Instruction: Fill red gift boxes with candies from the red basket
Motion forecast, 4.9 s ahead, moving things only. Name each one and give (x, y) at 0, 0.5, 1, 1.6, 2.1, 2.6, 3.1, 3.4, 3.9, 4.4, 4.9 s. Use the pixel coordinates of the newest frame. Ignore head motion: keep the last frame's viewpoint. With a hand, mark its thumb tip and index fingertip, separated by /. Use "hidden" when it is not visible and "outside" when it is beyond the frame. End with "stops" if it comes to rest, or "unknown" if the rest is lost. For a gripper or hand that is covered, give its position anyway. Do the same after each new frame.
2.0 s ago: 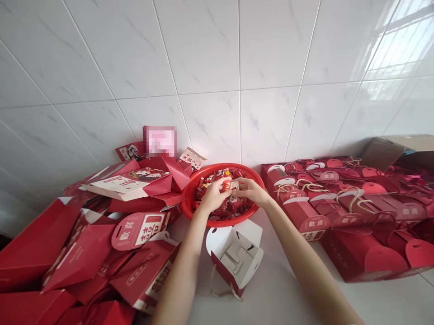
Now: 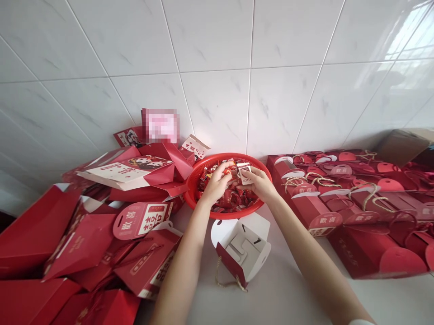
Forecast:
small red gift box with rope handles: (241, 251) (241, 251) (241, 251) (241, 251) (241, 251) (241, 251) (241, 251) (240, 261) (244, 262) (246, 268) (250, 270)
bunch of white and red wrapped candies: (245, 174) (255, 169) (264, 164) (253, 173) (262, 168) (270, 168) (241, 218) (233, 222) (245, 271) (245, 271) hidden
red wrapped candy: hidden hidden hidden hidden hidden (244, 202) (245, 267) (245, 267) hidden hidden hidden
left hand: (231, 174)/(235, 163) (230, 197)/(244, 192) (242, 181)/(241, 186) (243, 176)/(237, 161) (236, 199)/(244, 193) (238, 209)/(244, 198) (222, 255)/(223, 236) (217, 262)/(221, 238) (222, 275)/(226, 242) (227, 274)/(226, 250) (240, 269)/(243, 244)
right hand: (239, 170)/(238, 171) (251, 162)/(249, 164) (262, 158)/(258, 160) (249, 166)/(248, 170) (258, 161)/(259, 162) (263, 161)/(262, 167) (241, 228)/(250, 231) (240, 232)/(246, 238) (253, 228)/(245, 210) (270, 252)/(252, 238) (272, 304)/(261, 265)

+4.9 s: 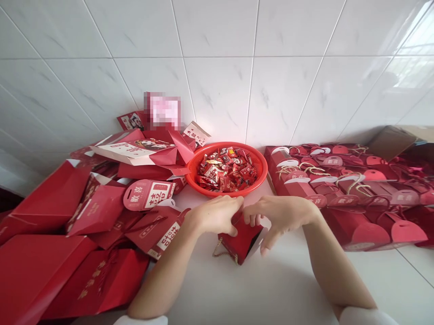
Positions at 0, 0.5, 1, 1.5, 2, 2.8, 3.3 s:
small red gift box with rope handles: (242, 237) (242, 237) (244, 238) (246, 237) (254, 236) (261, 232) (256, 223)
left hand: (233, 236)/(238, 218) (246, 230)/(234, 223) (241, 238)/(241, 223) (241, 238)/(238, 220) (248, 233)/(250, 215) (245, 219)/(255, 212) (259, 194)/(260, 174)
right hand: (258, 256)/(252, 232) (249, 234)/(243, 212) (250, 231)/(243, 222) (256, 228)/(265, 217) (250, 230)/(258, 226) (260, 217)/(263, 224) (252, 202)/(256, 206)

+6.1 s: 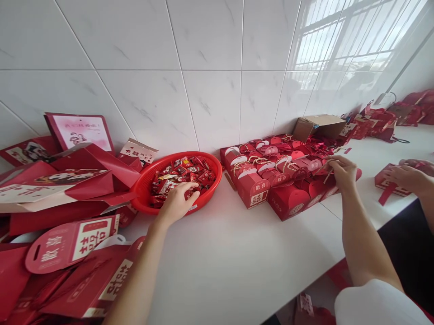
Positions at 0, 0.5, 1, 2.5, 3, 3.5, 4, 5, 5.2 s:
cream and red gift box with cartoon couple: (47, 187) (47, 187) (47, 187) (213, 220) (200, 227) (199, 232) (202, 253) (196, 231) (196, 231)
left hand: (198, 191)/(199, 187) (196, 192)/(199, 188) (196, 194)/(200, 190) (183, 178)/(191, 177) (199, 215)/(192, 217) (189, 221)/(191, 217) (186, 261)/(189, 258) (173, 192)/(173, 203) (171, 189)/(173, 195)
right hand: (330, 163)/(326, 161) (318, 167)/(322, 170) (276, 156)/(275, 152) (201, 169)/(208, 172) (191, 212)/(187, 212) (205, 218)/(213, 220) (215, 260)/(227, 252) (192, 173)/(198, 182) (194, 178)/(189, 174)

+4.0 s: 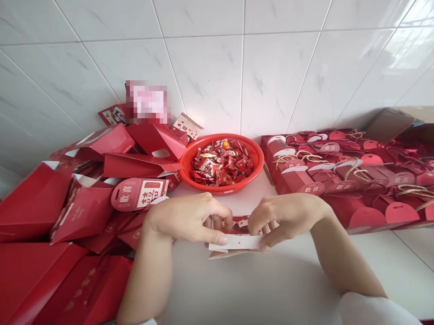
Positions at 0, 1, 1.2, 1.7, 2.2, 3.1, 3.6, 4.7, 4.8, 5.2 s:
cream and red gift box with cartoon couple: (236, 237) (231, 214) stops
bunch of red candy packets: hidden hidden hidden (229, 158) (230, 153) (223, 146) (221, 150) (241, 146) (240, 146) (234, 148)
left hand: (227, 244)/(228, 241) (219, 171)/(215, 181) (214, 167)/(214, 173) (221, 180)/(221, 169) (219, 169)/(224, 162) (217, 149)/(212, 152) (220, 150)/(219, 149) (218, 155)/(219, 151) (218, 154)/(218, 149) (219, 159)/(219, 149)
right hand: (259, 257)/(270, 252) (238, 155)/(240, 166) (233, 160)/(229, 155) (228, 168)/(229, 165) (229, 143)/(234, 148) (231, 148)/(234, 152) (223, 152)/(223, 146) (238, 140)/(239, 141) (237, 140)/(237, 141) (231, 143)/(231, 145)

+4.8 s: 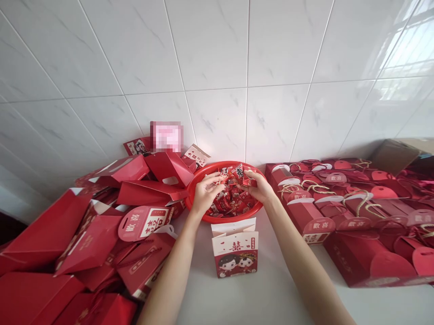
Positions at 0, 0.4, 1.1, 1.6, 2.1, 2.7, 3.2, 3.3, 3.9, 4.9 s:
bunch of red candy packets: (245, 177) (240, 178) (250, 175) (253, 174) (255, 173) (257, 172) (258, 171) (259, 170) (265, 165) (258, 169)
small orange-red wrapped candy: hidden hidden hidden hidden hidden hidden hidden (243, 186) (235, 178) hidden
left hand: (224, 184)/(224, 179) (225, 189)/(225, 178) (236, 207)/(241, 202) (250, 208)/(247, 204) (234, 184)/(234, 181) (239, 188)/(242, 188) (249, 190)/(245, 191) (248, 193)/(243, 193) (244, 187)/(243, 176) (228, 218)/(235, 219)
right hand: (242, 171)/(242, 171) (236, 174)/(236, 175) (246, 169)/(250, 170) (250, 169)/(253, 170) (252, 168)/(255, 168) (254, 167)/(258, 168) (256, 166)/(260, 169) (258, 165)/(263, 168) (265, 157)/(271, 162) (251, 168)/(253, 165)

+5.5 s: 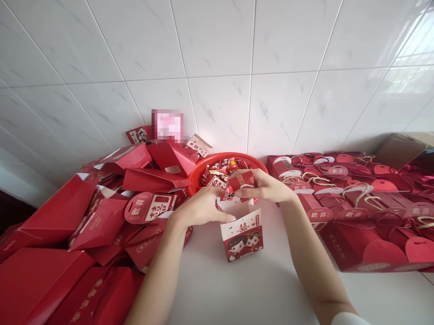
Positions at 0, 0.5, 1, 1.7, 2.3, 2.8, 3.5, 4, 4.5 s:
cream and red gift box with cartoon couple: (241, 231) (239, 228) (241, 227) (241, 225) (238, 191) (240, 193) (243, 188) (238, 190) (235, 190)
bunch of red candy packets: (240, 182) (244, 190) (233, 209) hidden hidden hidden hidden hidden hidden
left hand: (233, 218)/(228, 207) (230, 222)/(237, 201) (229, 219)/(232, 208) (236, 219)/(237, 200) (221, 174)/(211, 149) (223, 175)/(220, 174) (223, 166)/(225, 167) (216, 168)/(219, 163) (217, 167)/(220, 169)
right hand: (236, 195)/(232, 196) (237, 202)/(238, 203) (239, 213)/(227, 205) (248, 195)/(239, 190) (242, 181)/(237, 182) (256, 156)/(241, 172) (248, 159)/(251, 170) (239, 159)/(237, 160) (241, 158)/(245, 169)

